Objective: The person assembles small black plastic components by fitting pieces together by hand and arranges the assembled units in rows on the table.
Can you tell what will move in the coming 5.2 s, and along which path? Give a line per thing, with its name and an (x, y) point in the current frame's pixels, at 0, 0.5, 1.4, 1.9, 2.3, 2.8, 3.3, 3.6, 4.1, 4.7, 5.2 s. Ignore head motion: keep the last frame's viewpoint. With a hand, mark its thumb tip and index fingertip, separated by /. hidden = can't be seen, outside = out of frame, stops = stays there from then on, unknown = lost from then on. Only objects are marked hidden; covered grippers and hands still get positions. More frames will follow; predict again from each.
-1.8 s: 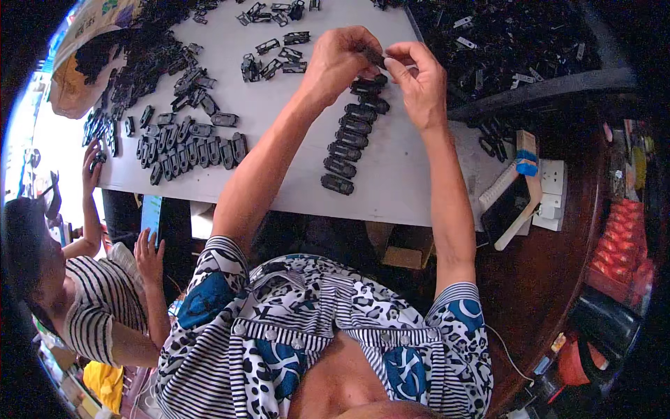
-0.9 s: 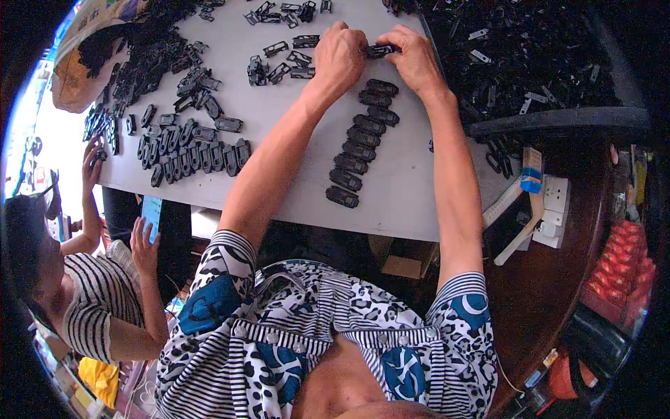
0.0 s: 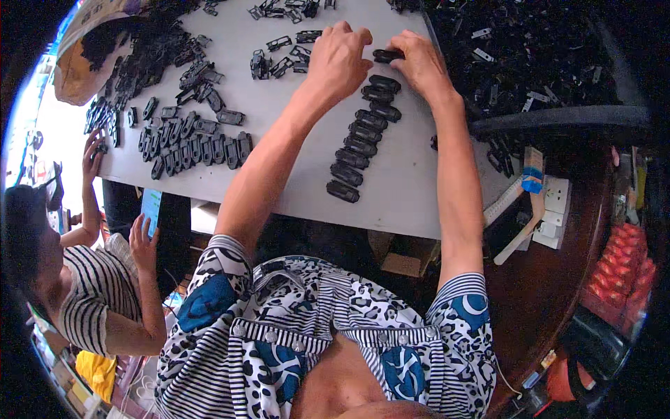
row of assembled black plastic clips: (362, 140) (370, 127) (334, 147) (329, 150) (306, 151) (289, 151) (272, 150) (263, 153) (258, 151) (253, 152) (245, 147)
batch of assembled black plastic clips: (193, 146) (193, 146) (193, 146) (193, 146) (193, 146) (193, 146) (193, 146) (193, 146) (193, 146) (185, 140) (189, 129)
left hand: (366, 62)/(368, 41) (347, 203)/(363, 177) (283, 201)/(304, 188) (317, 221)/(316, 187) (293, 219)/(286, 186) (261, 205)/(253, 174) (242, 200)/(230, 171) (229, 193)/(216, 168) (215, 184)/(201, 156) (193, 162)/(169, 144) (191, 145)/(170, 130)
right hand: (396, 59)/(390, 48) (379, 90)/(369, 68) (366, 118)/(366, 92) (346, 153)/(336, 117) (323, 159)/(312, 127) (301, 166)/(291, 131) (278, 171)/(267, 134) unknown

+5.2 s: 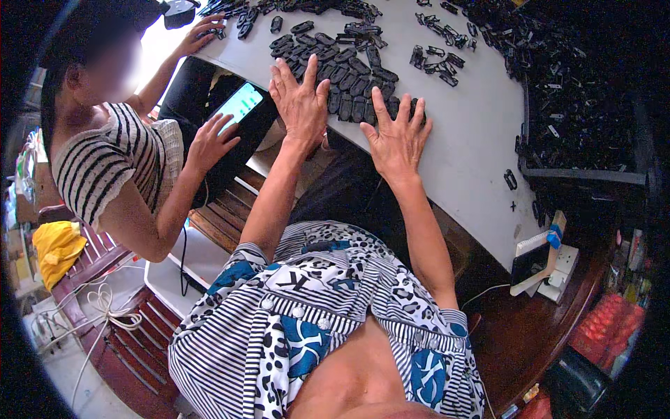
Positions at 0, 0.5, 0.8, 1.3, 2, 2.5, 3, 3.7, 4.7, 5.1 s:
row of assembled black plastic clips: (367, 109) (358, 96) (351, 89) (338, 77) hidden hidden hidden hidden hidden hidden
batch of assembled black plastic clips: (328, 66) (319, 52) (313, 46) (301, 35) (313, 56) stops
bunch of black plastic inserts: (444, 31) (444, 31) (444, 31) (444, 31) (444, 31) (444, 31) (445, 63) (459, 98) stops
black plastic clip frame: (510, 179) (510, 179) (510, 179) (510, 179) (510, 179) (510, 179) (510, 179) (510, 179) (498, 173) (451, 151)
black plastic insert: hidden hidden hidden hidden hidden hidden hidden (447, 136) (440, 148) (437, 146)
left hand: (324, 79)/(314, 56) (320, 67)/(306, 45) (311, 61)/(299, 41) (295, 54)/(285, 34) (432, 33)/(432, 12) (409, 3)/outside (449, 59)/(454, 44) (442, 140)/(455, 135) (430, 153)/(441, 136) (427, 151)/(439, 136)
right hand: (364, 123)/(376, 89) (353, 110)/(368, 77) (346, 102)/(360, 71) (330, 89)/(347, 54) (479, 87)/(499, 74) (429, 8)/outside (459, 63)/(459, 52) (483, 139)/(490, 132) (492, 179)/(502, 170) (449, 160)/(457, 146)

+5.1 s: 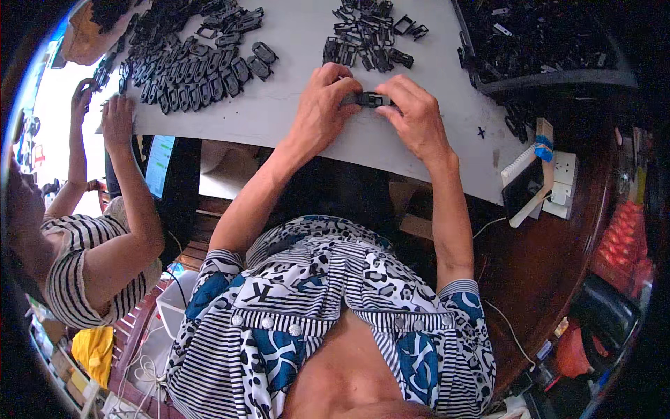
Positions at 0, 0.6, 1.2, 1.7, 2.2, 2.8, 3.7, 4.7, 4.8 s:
black plastic clip frame: (419, 32) (419, 32) (419, 32) (422, 13) (431, 79) (425, 73) (397, 68) (378, 87) (376, 89)
black plastic insert: hidden hidden hidden (385, 26) (429, 29) (402, 60) (384, 65) hidden hidden
left hand: (352, 110)/(358, 88) (354, 114)/(359, 91) (351, 91)/(363, 71) (362, 31)/(382, 20) (424, 34)/(424, 21) (390, 63)/(398, 48) (377, 72)/(383, 57) (322, 30)/(334, 19) (321, 40)/(334, 30)
right hand: (379, 110)/(381, 91) (380, 114)/(381, 97) (405, 67)/(403, 55) (419, 23)/(420, 7) (429, 86)/(435, 72) (434, 82)/(433, 69) (401, 79)/(404, 63) (384, 99)/(385, 84) (387, 99)/(389, 83)

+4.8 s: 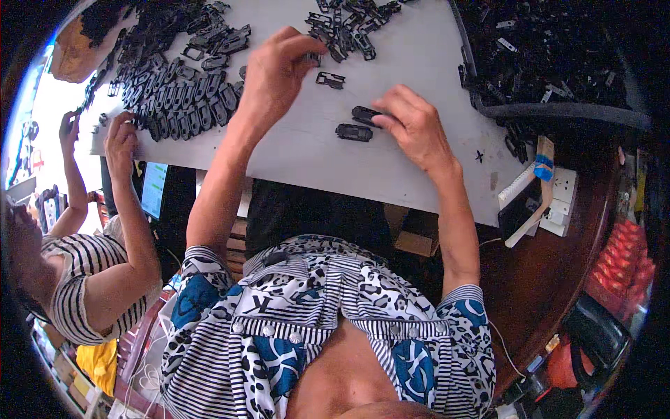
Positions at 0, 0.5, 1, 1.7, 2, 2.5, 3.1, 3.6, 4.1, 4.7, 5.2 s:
black plastic insert: (330, 80) (343, 75) (365, 74) (366, 88) (367, 89) (367, 89) (370, 91) (367, 91) hidden hidden hidden
black plastic clip frame: hidden hidden (428, 70) (434, 87) (440, 118) (428, 126) (426, 115) (373, 93) (369, 94) (375, 95) (374, 110)
left hand: (309, 61)/(322, 50) (342, 82)/(350, 63) (369, 88)/(377, 69) (356, 91)/(365, 75) (356, 93)/(366, 76) (357, 94)/(363, 77) (359, 100)/(363, 77) (359, 103)/(363, 77) (361, 99)/(365, 80) (361, 102)/(368, 83) (338, 72)/(353, 57)
right hand: (379, 123)/(381, 106) (470, 77)/(470, 69) (419, 78)/(428, 57) (432, 83)/(436, 73) (447, 121)/(446, 97) (445, 130)/(425, 116) (423, 120)/(431, 101) (382, 101)/(376, 83) (383, 95)/(379, 90) (390, 100)/(385, 92) (391, 103)/(400, 95)

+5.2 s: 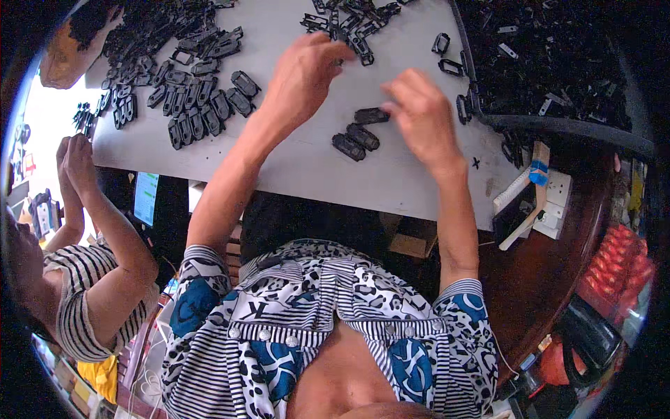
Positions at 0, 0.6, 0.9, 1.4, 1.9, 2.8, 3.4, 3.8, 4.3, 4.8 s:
black plastic clip frame: hidden (420, 89) (414, 92) (414, 92) (414, 92) (410, 98) (404, 82) (396, 82) (400, 82) (390, 82)
black plastic insert: hidden (367, 34) (388, 49) (382, 59) (366, 64) (373, 90) (367, 74) (375, 87) (387, 76) (379, 80)
left hand: (334, 74)/(350, 59) (365, 43)/(363, 28) (388, 58)/(393, 39) (367, 45)/(369, 33) (365, 68)/(365, 58) (362, 94)/(364, 90) (353, 87)/(371, 60) (360, 86)/(375, 69) (374, 85)/(389, 68) (369, 86)/(380, 67)
right hand: (387, 106)/(397, 99) (411, 94)/(422, 80) (400, 63)/(411, 49) (400, 60)/(401, 61) (417, 51)/(421, 37) (402, 108)/(409, 89) (402, 96)/(410, 75) (396, 95)/(400, 74) (399, 96)/(409, 78) (394, 94)/(401, 75)

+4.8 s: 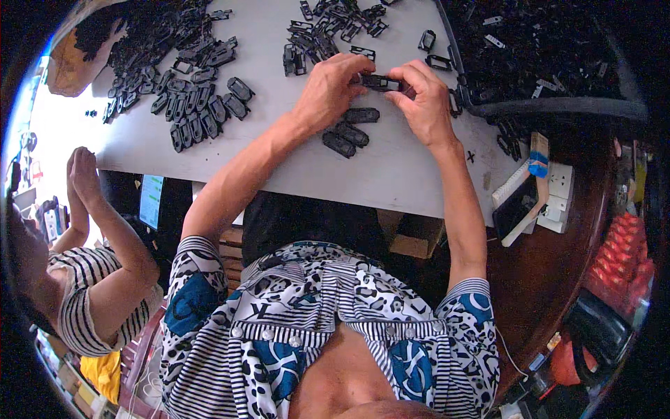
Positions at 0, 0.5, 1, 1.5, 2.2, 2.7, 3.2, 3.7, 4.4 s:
black plastic clip frame: (381, 83) (377, 84) (378, 105) (383, 109) stops
black plastic insert: (363, 53) (363, 53) (363, 53) (378, 62) (392, 61) (418, 90) (412, 85) (410, 85) hidden
black plastic clip frame: (427, 41) (427, 41) (427, 41) (409, 37) (395, 59) (399, 57) (383, 59) (426, 74) (391, 95)
left hand: (363, 89)/(372, 69) (362, 94)/(368, 74) (355, 84)/(363, 64) (369, 63)/(378, 55) (384, 53)/(389, 47) (390, 62)/(407, 50) (372, 60)/(385, 51) (392, 80)/(407, 59) (364, 71)/(380, 53)
right hand: (387, 95)/(392, 76) (382, 95)/(385, 77) (391, 104)/(395, 95) (420, 37)/(419, 35) (398, 73)/(396, 57) (415, 97)/(426, 89) (409, 93)/(416, 79) (422, 86)/(432, 71) (399, 103)/(403, 96)

